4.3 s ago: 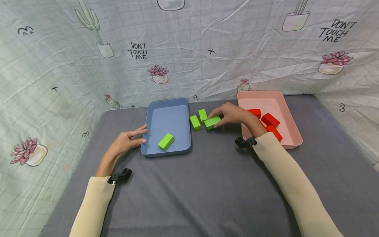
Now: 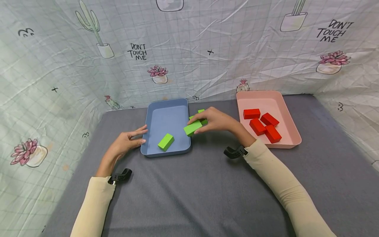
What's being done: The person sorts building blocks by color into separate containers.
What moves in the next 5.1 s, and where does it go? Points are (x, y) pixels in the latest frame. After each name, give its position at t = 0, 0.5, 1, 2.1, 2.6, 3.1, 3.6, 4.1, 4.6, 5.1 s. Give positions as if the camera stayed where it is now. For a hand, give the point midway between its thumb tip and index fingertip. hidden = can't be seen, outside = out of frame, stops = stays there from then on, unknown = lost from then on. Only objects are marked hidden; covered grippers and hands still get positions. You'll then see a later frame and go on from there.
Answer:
green rectangular block: (193, 128) (191, 129) (188, 131) (183, 132) (180, 131) (180, 129) (178, 125) (179, 127) (175, 126) (169, 125)
right hand: (190, 130) (188, 131) (185, 132) (180, 132) (177, 131) (177, 128) (175, 126) (175, 128) (171, 126) (165, 126)

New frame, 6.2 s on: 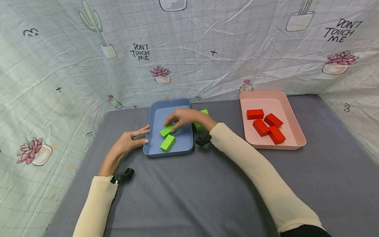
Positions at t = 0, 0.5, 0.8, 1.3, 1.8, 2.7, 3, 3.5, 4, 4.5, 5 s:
right hand: (166, 129) (178, 120) (186, 118) (195, 119) (194, 122) (194, 128) (196, 129) (197, 133) stops

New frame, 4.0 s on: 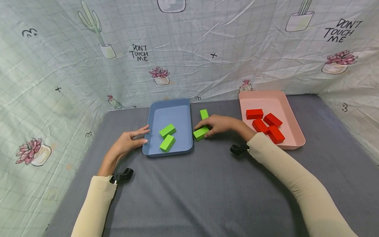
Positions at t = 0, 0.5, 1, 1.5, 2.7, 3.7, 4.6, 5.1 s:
green rectangular block: (201, 133) (201, 134) (201, 134) (201, 136) (205, 131) (204, 125) (201, 124) (199, 124)
right hand: (198, 134) (199, 134) (198, 135) (196, 137) (200, 130) (201, 125) (198, 125) (196, 125)

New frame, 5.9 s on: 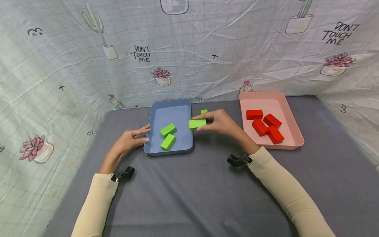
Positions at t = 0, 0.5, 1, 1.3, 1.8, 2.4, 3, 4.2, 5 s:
green rectangular block: (197, 124) (196, 125) (194, 125) (193, 125) (192, 126) (190, 126) (189, 125) (181, 129) (180, 129)
right hand: (194, 126) (192, 126) (191, 126) (190, 127) (188, 127) (186, 127) (185, 125) (179, 128) (177, 129)

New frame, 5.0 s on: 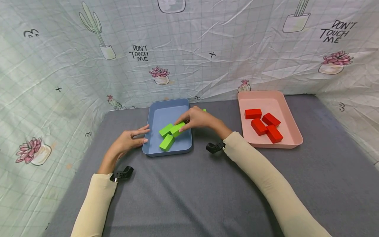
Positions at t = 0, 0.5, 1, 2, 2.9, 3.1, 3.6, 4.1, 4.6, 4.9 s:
green rectangular block: (178, 129) (178, 128) (179, 131) (178, 130) (173, 131) (171, 129) stops
right hand: (175, 129) (176, 129) (176, 131) (175, 131) (171, 131) (169, 131) (166, 131) (167, 129) stops

